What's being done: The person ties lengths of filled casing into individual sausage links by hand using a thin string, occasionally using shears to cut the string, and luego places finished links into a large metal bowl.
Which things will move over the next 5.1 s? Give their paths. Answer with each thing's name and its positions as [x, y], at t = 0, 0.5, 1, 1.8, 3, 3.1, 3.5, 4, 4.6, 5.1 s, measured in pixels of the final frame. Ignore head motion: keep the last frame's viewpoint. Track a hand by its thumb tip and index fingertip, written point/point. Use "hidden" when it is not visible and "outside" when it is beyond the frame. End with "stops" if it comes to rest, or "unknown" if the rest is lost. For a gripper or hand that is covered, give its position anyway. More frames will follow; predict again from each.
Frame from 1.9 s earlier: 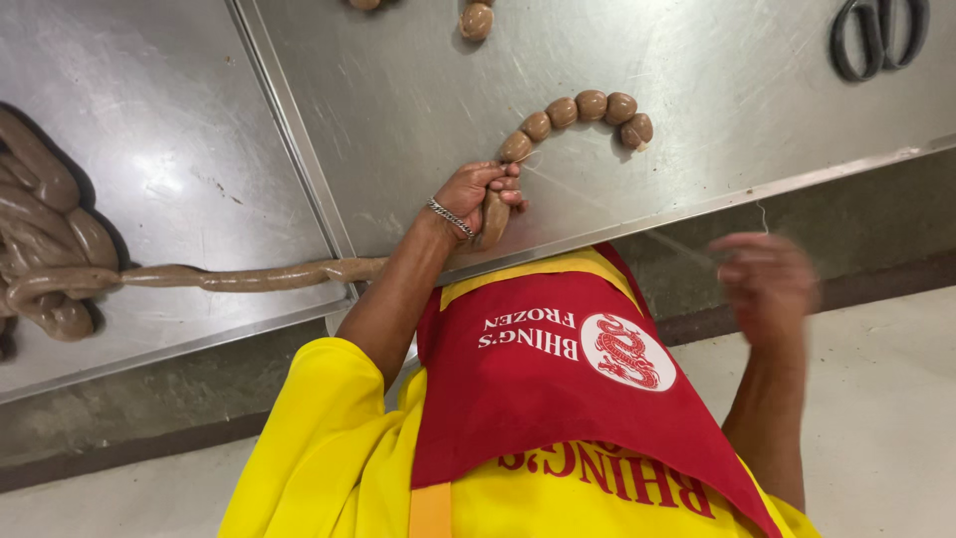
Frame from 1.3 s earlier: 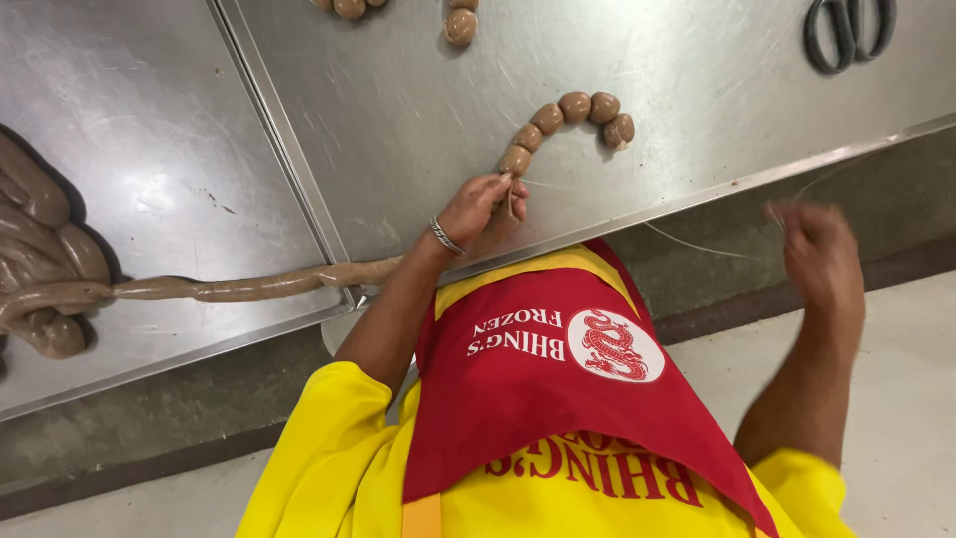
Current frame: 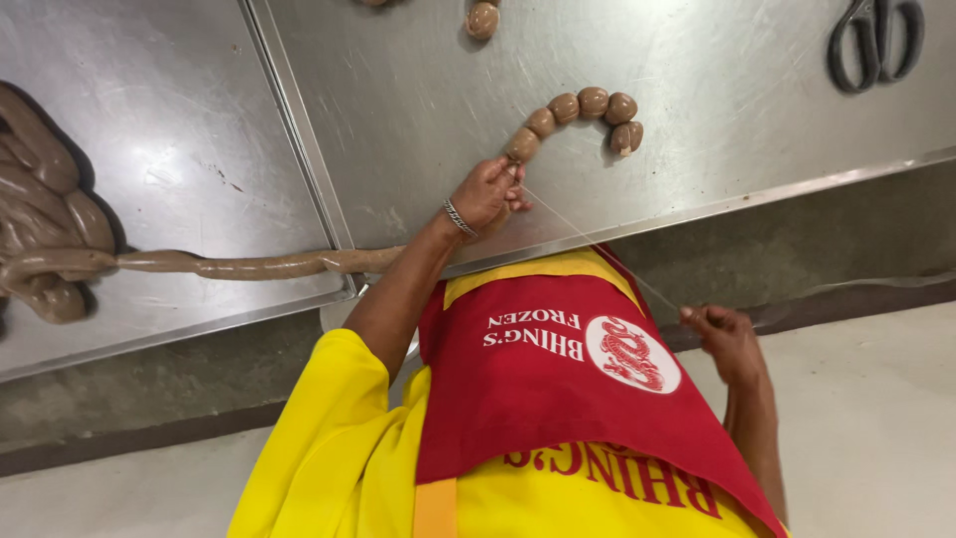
long filled sausage casing with tied links: [497, 202] [507, 221] [512, 192] [471, 218] [430, 221] [437, 221] [434, 221] [458, 204] [464, 210] [477, 207]
thin white string: [600, 250] [538, 175] [499, 230] [440, 138] stops
left hand: [519, 171]/[526, 178] [517, 167]/[542, 181] [539, 163]/[543, 180] [436, 257]/[394, 208] [369, 266]/[308, 235] [346, 275]/[293, 251] [347, 291]/[305, 285] [342, 288]/[327, 295] [363, 292]/[340, 312] [373, 314]/[352, 332]
right hand: [708, 314]/[708, 329] [581, 157]/[584, 94] [626, 252]/[623, 228] [646, 147]/[676, 100] [712, 80]/[740, 19] [650, 116]/[673, 60] [519, 189]/[498, 160] [413, 296]/[379, 238] [351, 284]/[366, 275] [407, 282]/[408, 271]

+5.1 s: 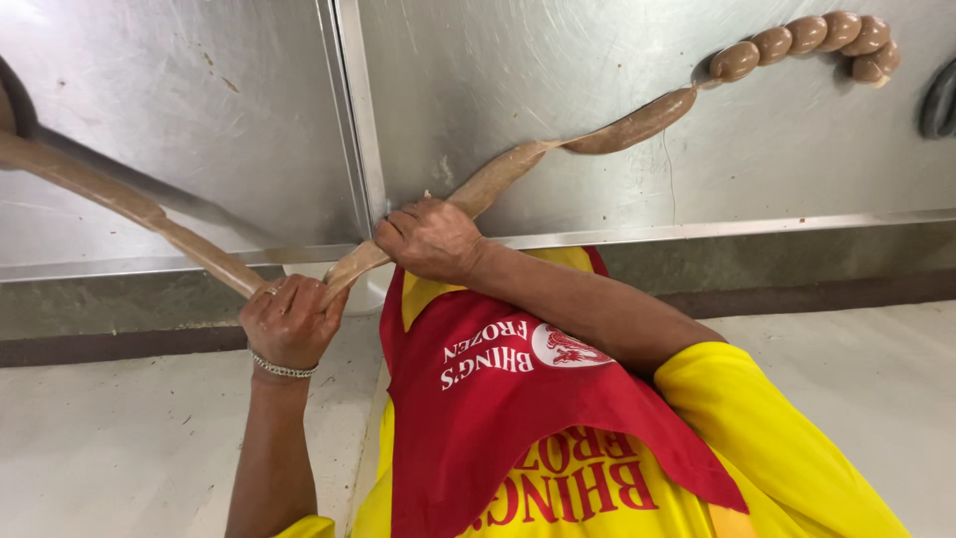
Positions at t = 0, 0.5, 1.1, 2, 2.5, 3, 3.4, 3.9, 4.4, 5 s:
long filled sausage casing with tied links: [493, 179] [519, 175] [515, 174] [499, 151] [486, 169] [503, 155] [513, 154] [552, 135] [553, 139] [532, 140]
left hand: [344, 277]/[317, 296] [320, 274]/[285, 300] [484, 216]/[471, 170] [447, 229]/[443, 217] [455, 234]/[436, 209] [441, 239]/[429, 246] [441, 245]/[428, 250] [382, 271]/[347, 262] [454, 240]/[433, 207] [463, 163]/[431, 105]
right hand: [390, 245]/[395, 234] [425, 219]/[442, 213] [611, 158]/[606, 113] [457, 260]/[447, 199] [513, 225]/[519, 179] [457, 241]/[435, 203] [422, 225]/[449, 224] [463, 185]/[486, 181] [491, 224]/[480, 186] [631, 181]/[644, 176]

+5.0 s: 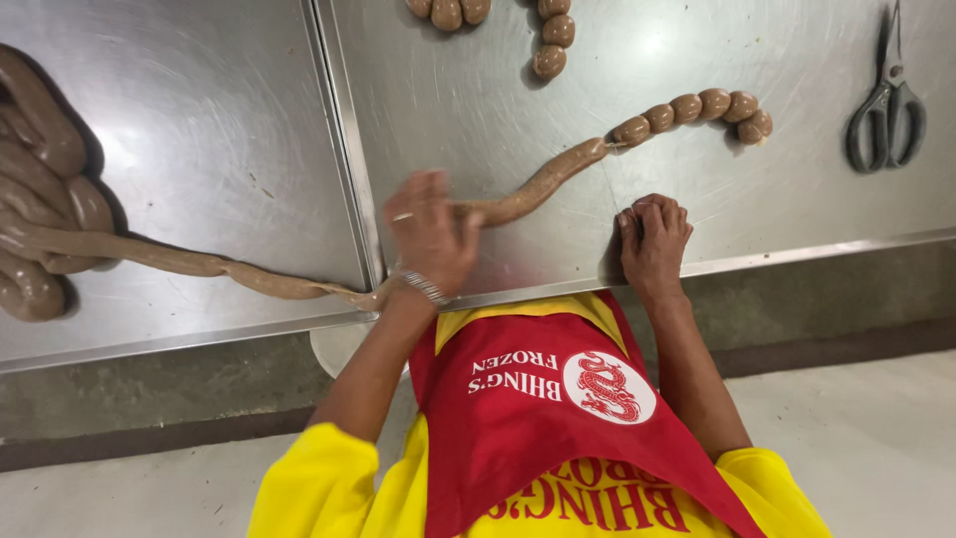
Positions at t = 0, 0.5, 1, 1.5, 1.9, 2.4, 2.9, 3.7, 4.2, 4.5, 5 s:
long filled sausage casing with tied links: [530, 194] [507, 206] [488, 212] [475, 214] [491, 189] [493, 196] [480, 194] [479, 219] [482, 206] [487, 193] [472, 228]
thin white string: [614, 197] [611, 242] [653, 282] [624, 237] [600, 157] [569, 225] [587, 291] [597, 288] [615, 289] [594, 267] [578, 227]
left hand: [476, 220]/[445, 178] [505, 205]/[505, 205] [505, 217]/[497, 201] [476, 189]/[494, 212] [509, 178]/[514, 196] [517, 166]/[511, 195] [499, 170]/[508, 186] [457, 246]/[448, 222] [492, 234]/[469, 181] [496, 204]/[480, 191] [490, 214]/[490, 231]
right hand: [626, 219]/[637, 213] [652, 277]/[645, 281] [768, 341]/[756, 349] [720, 242]/[746, 210] [652, 140]/[656, 71] [603, 286]/[602, 256] [670, 387]/[656, 384] [665, 352]/[661, 353] [711, 349]/[722, 354] [661, 278]/[678, 263] [632, 264]/[623, 269]

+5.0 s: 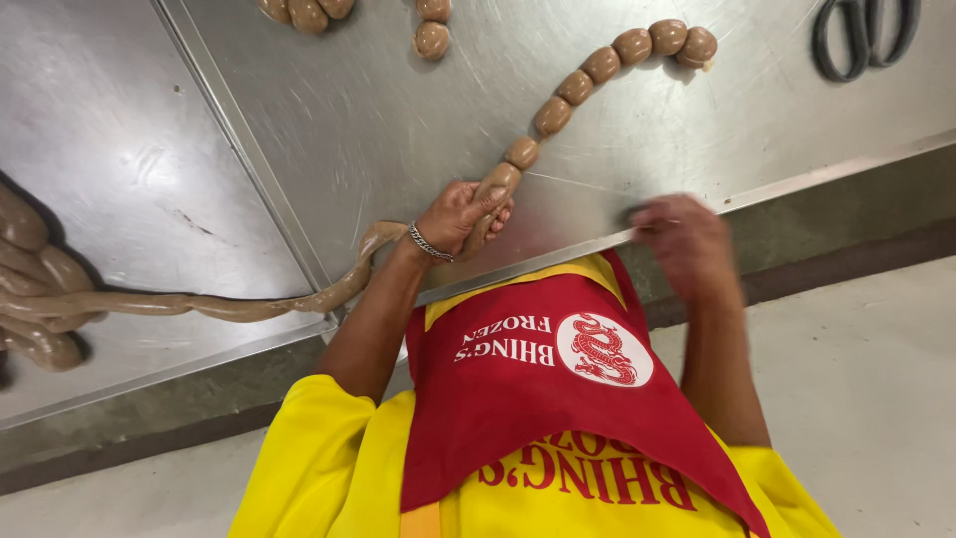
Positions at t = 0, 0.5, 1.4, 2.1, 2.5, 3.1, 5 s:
long filled sausage casing with tied links: [485, 206] [491, 192] [484, 213] [502, 213] [502, 213] [496, 201] [479, 186]
thin white string: [590, 185] [645, 170] [639, 256] [673, 230] [666, 239] [654, 252] [490, 188]
left hand: [500, 189]/[505, 205] [507, 174]/[511, 188] [498, 175]/[500, 198] [498, 188]/[504, 195] [513, 187]/[517, 186] [497, 168]/[501, 178] [453, 149]/[498, 156]
right hand: [661, 211]/[652, 219] [739, 173]/[772, 126] [737, 353]/[721, 323] [817, 227]/[823, 207] [550, 216]/[504, 177] [791, 353]/[786, 344] unknown

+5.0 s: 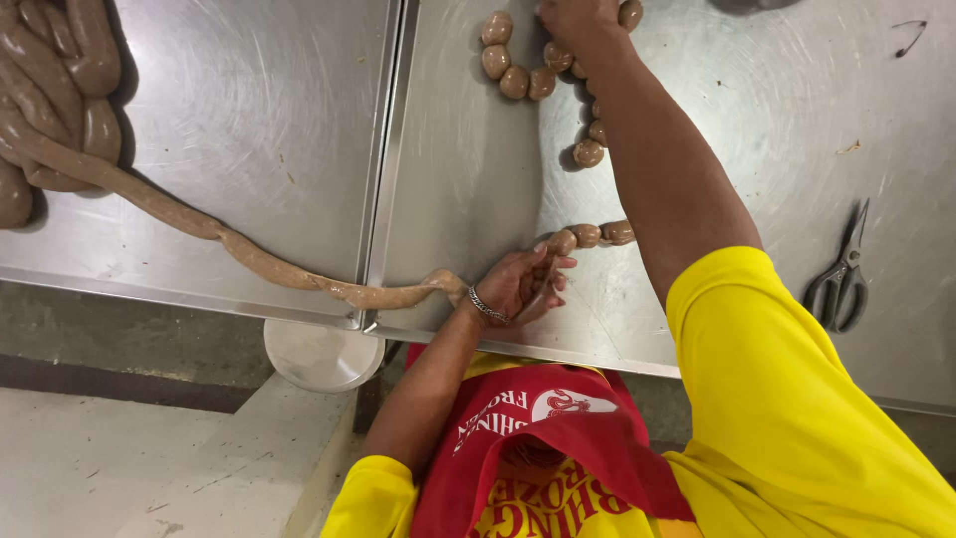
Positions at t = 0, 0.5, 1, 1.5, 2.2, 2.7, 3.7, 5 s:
long filled sausage casing with tied links: [544, 281] [564, 286] [571, 308] [563, 308] [550, 307] [545, 311] [530, 311] [520, 314]
thin white string: [595, 306] [595, 306] [601, 314] [606, 321] [662, 319] [670, 289] [655, 387] [738, 373]
short chain of four sausage links: hidden [680, 94] [619, 216] [591, 227] [593, 229] [586, 226] [572, 228] [556, 236]
left hand: [541, 243]/[569, 265] [558, 242]/[596, 267] [556, 244]/[598, 283] [561, 264]/[579, 274] [556, 268]/[558, 287] [556, 274]/[553, 289] [541, 271]/[536, 284] [535, 274]/[535, 285]

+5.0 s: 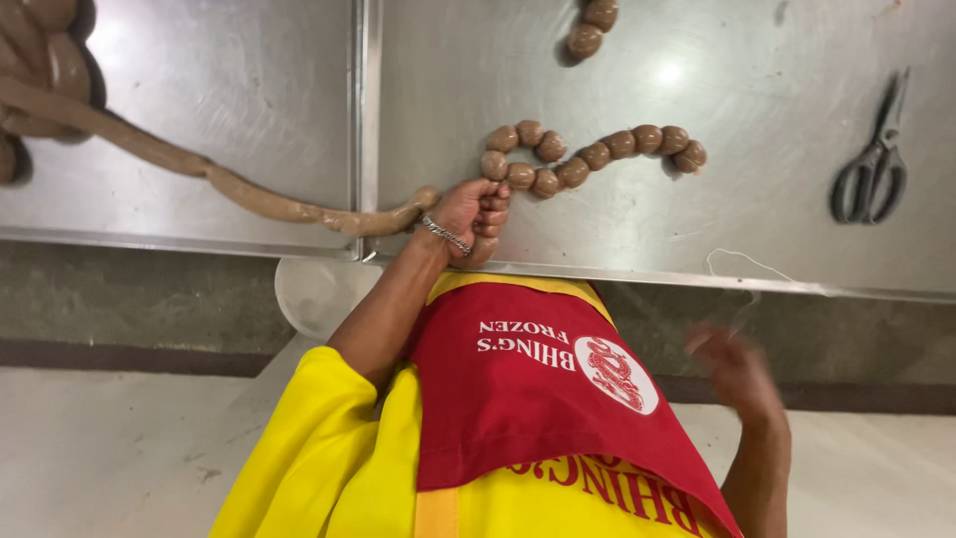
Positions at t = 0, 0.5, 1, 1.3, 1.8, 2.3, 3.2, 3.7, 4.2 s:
long filled sausage casing with tied links: [484, 227] [490, 240] [482, 239] [483, 237] [492, 238] [493, 239] [494, 240] [511, 232] [536, 234]
thin white string: [717, 269] [756, 293] [642, 260] [710, 293] [545, 241] [606, 290] [662, 252] [653, 303] [588, 262]
short chain of four sausage links: [517, 136] [519, 141] [517, 146] [513, 146] [523, 139] [520, 137] [531, 148] [519, 146] [543, 135]
left hand: [498, 182]/[498, 193] [503, 195]/[501, 208] [499, 196]/[497, 208] [498, 196]/[498, 206] [504, 194]/[508, 204] [504, 194]/[501, 202] [509, 206]/[526, 212] [529, 182]/[551, 196] [560, 208]/[571, 180]
right hand: [736, 342]/[729, 343] [815, 313]/[802, 298] [531, 272]/[519, 213] [824, 340]/[821, 329] [579, 254]/[580, 233] [711, 369]/[707, 371] [531, 208]/[502, 155] [581, 318]/[511, 306] [633, 325]/[608, 304]

